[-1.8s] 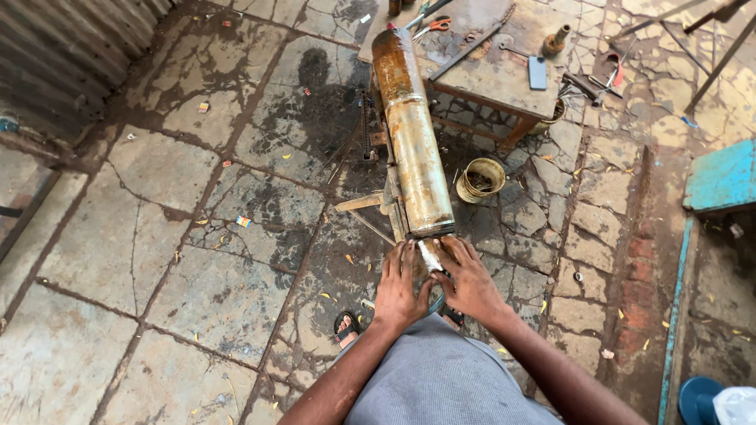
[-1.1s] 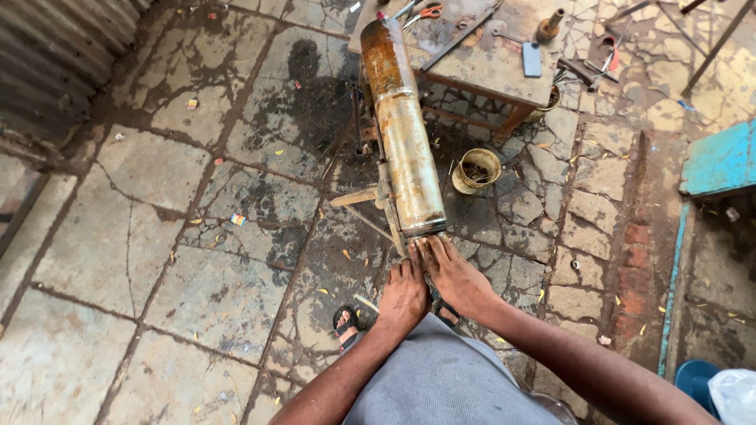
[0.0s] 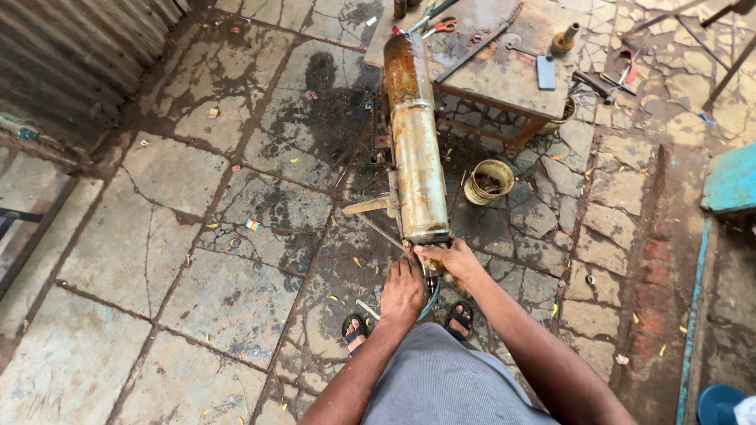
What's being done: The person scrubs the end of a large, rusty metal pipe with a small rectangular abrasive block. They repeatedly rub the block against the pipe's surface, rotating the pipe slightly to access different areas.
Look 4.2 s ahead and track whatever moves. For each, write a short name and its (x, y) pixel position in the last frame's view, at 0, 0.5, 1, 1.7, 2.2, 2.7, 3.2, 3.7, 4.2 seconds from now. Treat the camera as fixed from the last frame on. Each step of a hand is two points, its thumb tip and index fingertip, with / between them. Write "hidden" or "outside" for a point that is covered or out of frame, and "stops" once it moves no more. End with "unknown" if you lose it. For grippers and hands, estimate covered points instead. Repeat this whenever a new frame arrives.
left hand: (412, 277)/(408, 254) (413, 278)/(410, 259) (413, 257)/(418, 260) (408, 249)/(411, 252) (405, 249)/(408, 252) (402, 244)/(405, 249) (402, 242)/(407, 251) (408, 253)/(409, 254) (400, 255)/(404, 254)
right hand: (419, 253)/(423, 241) (416, 254)/(424, 236) (418, 254)/(428, 236) (412, 254)/(452, 239) (429, 252)/(432, 247) (420, 256)/(429, 249) (409, 254)/(423, 243) (409, 256)/(440, 242) (406, 254)/(444, 241)

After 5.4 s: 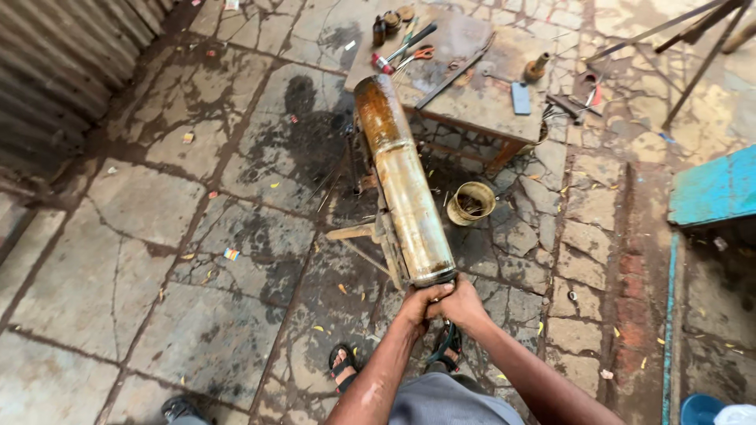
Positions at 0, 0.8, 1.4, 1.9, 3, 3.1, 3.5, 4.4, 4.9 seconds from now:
left hand: (447, 285)/(446, 275) (450, 295)/(455, 289) (444, 275)/(448, 273) (441, 279)/(431, 277) (408, 294)/(415, 297) (407, 295)/(412, 297) (403, 287)/(408, 290) (399, 281)/(409, 296) (404, 284)/(408, 282)
right hand: (431, 309)/(445, 281) (436, 310)/(471, 272) (435, 295)/(455, 264) (423, 296)/(419, 277) (415, 299)/(432, 275) (417, 298)/(432, 277) (418, 295)/(427, 278) (415, 298)/(432, 277) (410, 302)/(427, 275)

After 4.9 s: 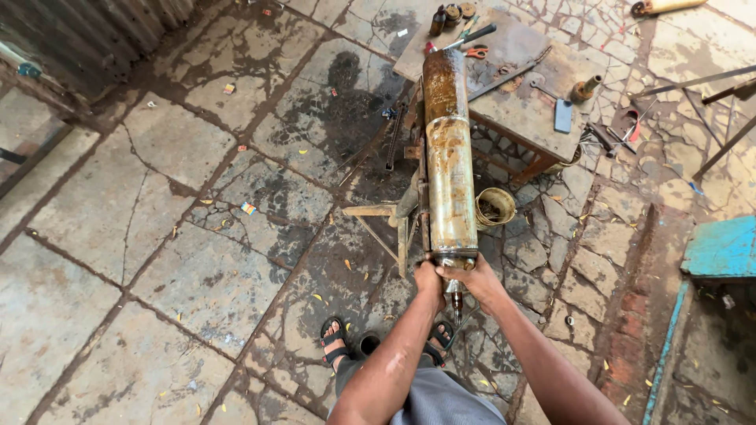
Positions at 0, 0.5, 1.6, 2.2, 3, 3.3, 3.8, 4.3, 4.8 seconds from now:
left hand: (427, 262)/(430, 262) (412, 254)/(433, 262) (472, 282)/(464, 276) (452, 273)/(450, 267) (466, 282)/(482, 279) (449, 280)/(457, 279) (449, 274)/(449, 280) (456, 266)/(454, 266) (461, 279)/(460, 269)
right hand: (439, 271)/(456, 253) (437, 266)/(458, 257) (426, 197)/(484, 167) (458, 283)/(462, 267) (457, 286)/(483, 266) (475, 283)/(491, 264) (502, 294)/(501, 288) (471, 272)/(497, 255) (460, 264)/(495, 252)

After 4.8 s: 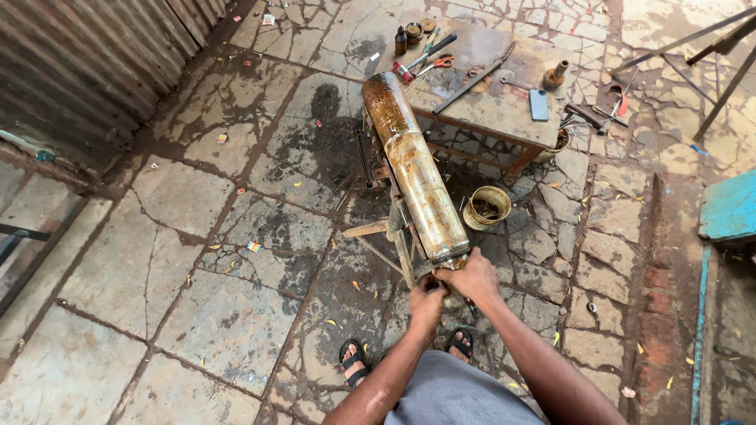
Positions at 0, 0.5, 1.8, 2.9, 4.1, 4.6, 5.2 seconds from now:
left hand: (442, 288)/(441, 278) (380, 319)/(378, 302) (424, 280)/(435, 286) (430, 283)/(435, 292) (408, 273)/(411, 291) (419, 282)/(422, 279) (437, 282)/(431, 278)
right hand: (436, 273)/(472, 255) (511, 293)/(522, 285) (470, 300)/(465, 289) (471, 312)/(459, 290) (455, 320)/(445, 291) (427, 302)/(469, 255) (428, 293)/(464, 247)

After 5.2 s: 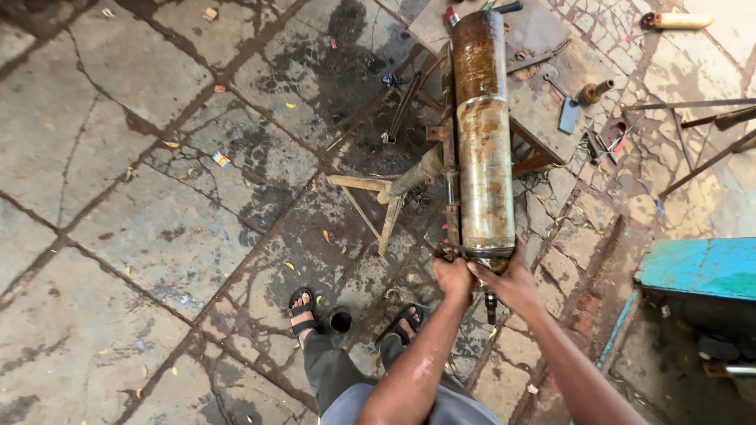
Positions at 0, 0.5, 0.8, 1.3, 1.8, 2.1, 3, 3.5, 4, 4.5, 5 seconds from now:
large rusty metal pipe: (484, 148) (493, 136) (496, 135) (493, 137) (491, 143) (480, 149) (495, 148) (488, 144) (493, 144) (488, 146) (495, 145)
left hand: (458, 256)/(450, 250) (471, 261)/(479, 269) (473, 263)/(491, 265) (471, 267)/(497, 264) (459, 260)/(491, 262) (458, 256)/(488, 268) (479, 241)/(472, 241) (469, 257)/(455, 243) (463, 253)/(456, 244) (462, 257)/(458, 242) (457, 254)/(452, 242)
right hand: (470, 267)/(515, 231) (475, 262)/(524, 232) (478, 261)/(527, 237) (470, 268)/(520, 239) (460, 261)/(517, 237) (459, 273)/(495, 255) (495, 288)/(499, 262) (489, 290)/(487, 271) (494, 287)/(495, 266) (484, 285)/(489, 263) (478, 289)/(484, 262)

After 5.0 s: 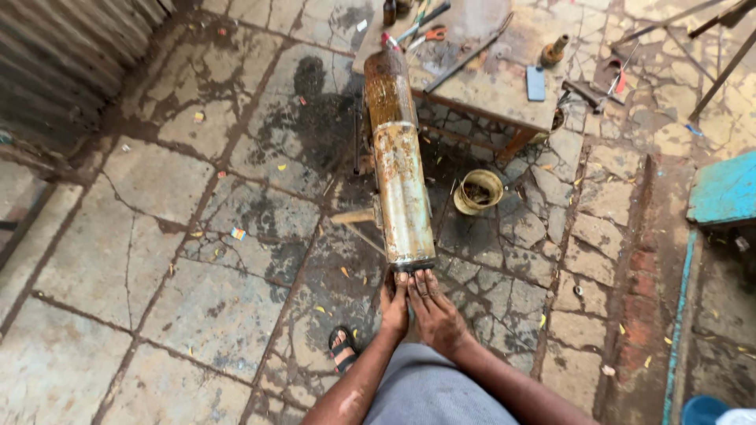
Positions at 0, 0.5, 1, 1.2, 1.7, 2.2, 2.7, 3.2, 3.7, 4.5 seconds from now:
left hand: (402, 276)/(401, 264) (397, 279)/(391, 266) (393, 276)/(388, 268) (395, 278)/(390, 264) (398, 280)/(395, 267) (396, 279)/(391, 265) (392, 274)/(390, 267) (396, 262)/(392, 255) (418, 273)/(413, 260) (428, 266)/(416, 258)
right hand: (415, 309)/(413, 281) (399, 298)/(409, 317) (419, 325)/(423, 302) (420, 313)/(410, 286) (415, 308)/(409, 284) (412, 310)/(410, 286) (409, 309)/(405, 282) (417, 288)/(423, 269) (420, 293)/(429, 261) (428, 299)/(427, 281)

